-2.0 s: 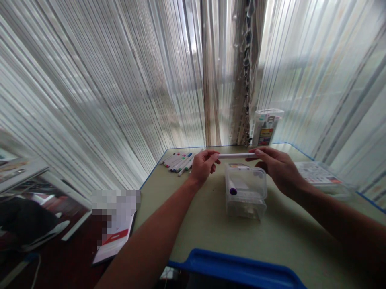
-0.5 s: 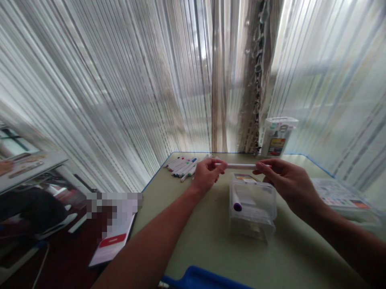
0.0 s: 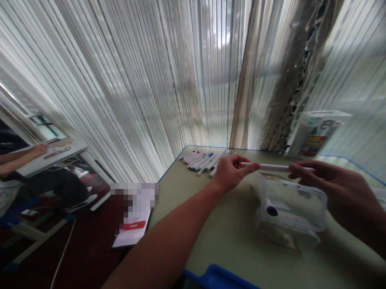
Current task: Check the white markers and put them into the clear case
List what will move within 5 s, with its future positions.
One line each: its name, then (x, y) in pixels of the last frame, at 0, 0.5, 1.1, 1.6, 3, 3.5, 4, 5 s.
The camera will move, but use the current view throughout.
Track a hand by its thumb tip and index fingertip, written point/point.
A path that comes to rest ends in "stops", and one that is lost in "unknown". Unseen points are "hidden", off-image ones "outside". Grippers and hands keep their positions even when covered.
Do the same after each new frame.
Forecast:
white marker with orange cap: (273, 168) (277, 164) (274, 162) (274, 164) (272, 162) (273, 159) (272, 157) (273, 163)
left hand: (262, 166)/(251, 166) (262, 161)/(255, 164) (259, 161)/(256, 159) (262, 163)/(255, 161) (258, 161)/(257, 158) (253, 157)/(254, 155) (247, 152)/(254, 152) (262, 163)/(253, 162)

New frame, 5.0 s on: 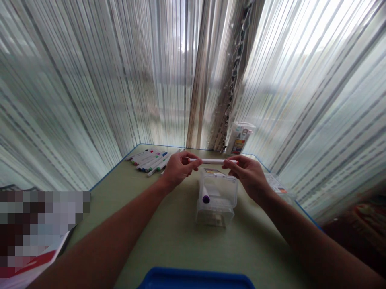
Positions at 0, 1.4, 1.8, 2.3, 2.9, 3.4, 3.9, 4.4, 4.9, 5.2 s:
left hand: (204, 161)/(199, 161) (202, 157)/(200, 158) (197, 155)/(198, 155) (200, 157)/(198, 155) (197, 155)/(196, 157) (198, 156)/(196, 158) (199, 158)/(197, 157) (198, 159)/(198, 156) (200, 158)/(198, 159) (203, 162)/(199, 161)

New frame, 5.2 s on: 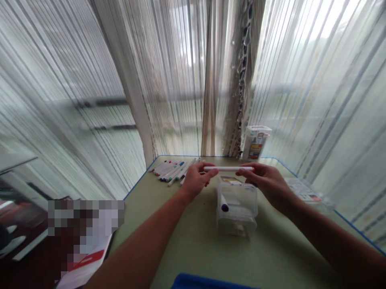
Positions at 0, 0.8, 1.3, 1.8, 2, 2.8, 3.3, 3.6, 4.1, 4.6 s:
left hand: (219, 171)/(216, 170) (211, 166)/(214, 166) (208, 164)/(213, 165) (210, 165)/(214, 166) (207, 165)/(214, 165) (213, 165)/(213, 169) (211, 166)/(211, 165) (211, 167)/(211, 165) (213, 169)/(214, 169) (211, 166)/(213, 165)
right hand: (238, 172)/(238, 171) (242, 166)/(240, 171) (244, 165)/(242, 170) (242, 165)/(242, 174) (242, 166)/(241, 175) (241, 168)/(239, 174) (238, 172)/(237, 171) (236, 173)/(235, 170) (236, 174)/(236, 172) (243, 166)/(241, 168)

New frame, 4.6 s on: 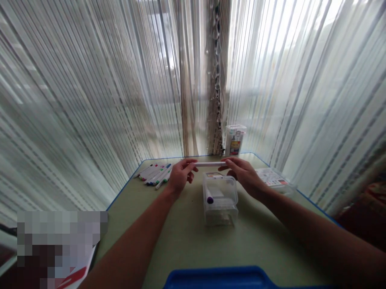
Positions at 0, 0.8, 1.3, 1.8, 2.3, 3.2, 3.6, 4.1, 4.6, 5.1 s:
left hand: (196, 164)/(198, 163) (194, 162)/(199, 163) (195, 163)/(200, 163) (195, 163)/(200, 164) (196, 164)/(201, 163) (198, 165)/(201, 164) (194, 162)/(195, 161) (199, 163)/(200, 161) (202, 164)/(199, 162) (205, 166)/(201, 163)
right hand: (224, 161)/(223, 163) (226, 157)/(224, 163) (228, 157)/(226, 162) (227, 157)/(225, 162) (228, 156)/(226, 161) (231, 160)/(226, 161) (224, 159)/(223, 161) (231, 162)/(229, 159) (231, 162)/(228, 161) (235, 158)/(231, 163)

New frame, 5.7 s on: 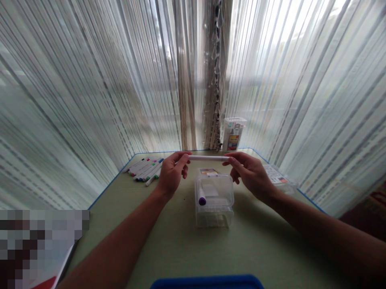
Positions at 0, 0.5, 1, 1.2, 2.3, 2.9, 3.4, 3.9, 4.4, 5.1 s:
white marker with orange cap: (208, 158) (208, 163) (209, 159) (210, 159) (207, 160) (207, 160) (208, 160) (208, 157) (206, 159) (196, 160)
left hand: (191, 156)/(192, 156) (201, 164)/(199, 154) (192, 155)/(192, 153) (192, 155)/(193, 153) (198, 162)/(196, 153) (194, 157)/(191, 154) (193, 160)/(190, 159) (192, 158)/(188, 157) (188, 159)/(187, 157) (184, 160)/(184, 156)
right hand: (228, 159)/(225, 159) (218, 174)/(219, 171) (223, 167)/(227, 164) (224, 167)/(229, 165) (220, 170)/(217, 169) (222, 167)/(220, 168) (225, 164)/(225, 162) (228, 162)/(230, 158) (229, 165)/(226, 160) (224, 171)/(220, 162)

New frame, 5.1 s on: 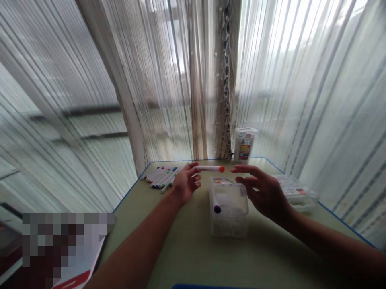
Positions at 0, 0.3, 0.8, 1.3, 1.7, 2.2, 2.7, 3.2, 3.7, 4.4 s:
white marker with orange cap: (210, 169) (207, 169) (224, 167) (227, 164) (226, 165) (222, 166) (221, 166) (220, 165) (223, 163) (266, 148)
left hand: (198, 168)/(198, 164) (198, 169)/(199, 164) (207, 166)/(204, 163) (205, 166)/(208, 163) (207, 170)/(209, 161) (204, 164)/(202, 164) (204, 166)/(201, 168) (205, 167)/(204, 162) (208, 170)/(206, 160) (204, 169)/(208, 169)
right hand: (238, 180)/(234, 171) (241, 177)/(236, 170) (246, 169)/(241, 162) (248, 164)/(245, 162) (248, 163)/(245, 165) (243, 167)/(241, 169) (241, 168)/(238, 168) (241, 174)/(239, 169) (243, 167)/(241, 165) (301, 135)/(291, 139)

